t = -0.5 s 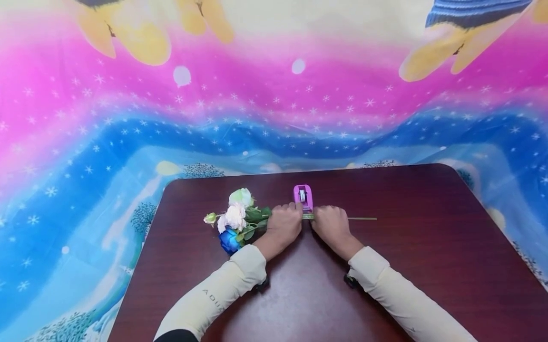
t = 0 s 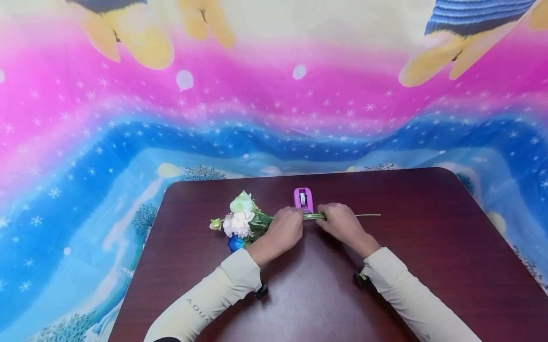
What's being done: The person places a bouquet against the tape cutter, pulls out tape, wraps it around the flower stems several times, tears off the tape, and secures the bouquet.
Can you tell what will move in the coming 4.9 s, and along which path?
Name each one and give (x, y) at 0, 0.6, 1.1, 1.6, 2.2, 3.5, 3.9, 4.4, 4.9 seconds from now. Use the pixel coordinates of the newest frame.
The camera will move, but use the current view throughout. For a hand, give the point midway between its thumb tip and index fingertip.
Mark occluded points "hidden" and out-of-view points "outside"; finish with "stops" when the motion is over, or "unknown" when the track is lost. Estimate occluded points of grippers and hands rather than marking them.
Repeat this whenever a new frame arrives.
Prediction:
right hand: (323, 220) (314, 216) (314, 212) stops

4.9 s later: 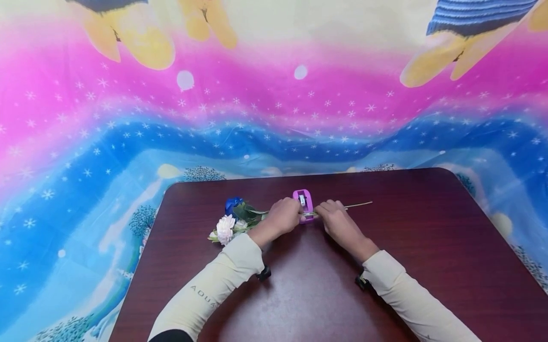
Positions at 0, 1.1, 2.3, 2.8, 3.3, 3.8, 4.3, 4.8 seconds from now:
left hand: (306, 220) (306, 219) (305, 214) (306, 213) (303, 214) (302, 211) (300, 216) (295, 215)
right hand: (319, 214) (315, 213) (316, 217) (319, 216) (325, 223) (323, 223) (318, 222) (315, 219)

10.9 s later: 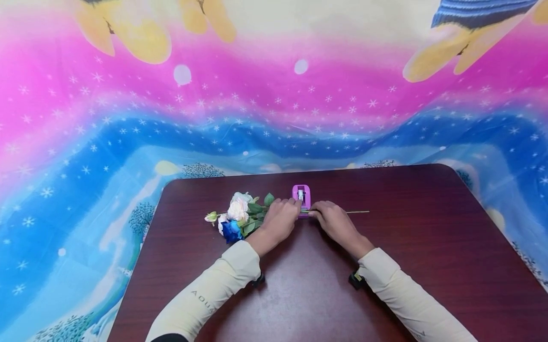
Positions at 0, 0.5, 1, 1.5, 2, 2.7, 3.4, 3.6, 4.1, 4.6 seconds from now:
bouquet of flowers: (253, 216) (253, 216) (253, 217) (254, 218) (254, 219) (257, 197) (266, 187) (269, 183) (268, 197) (256, 207)
left hand: (299, 210) (298, 212) (298, 215) (299, 215) (299, 219) (301, 215) (300, 217) (303, 214) (272, 217) (267, 228)
right hand: (313, 212) (312, 214) (310, 216) (310, 215) (309, 220) (304, 219) (306, 230) (306, 229) (293, 248) (266, 260)

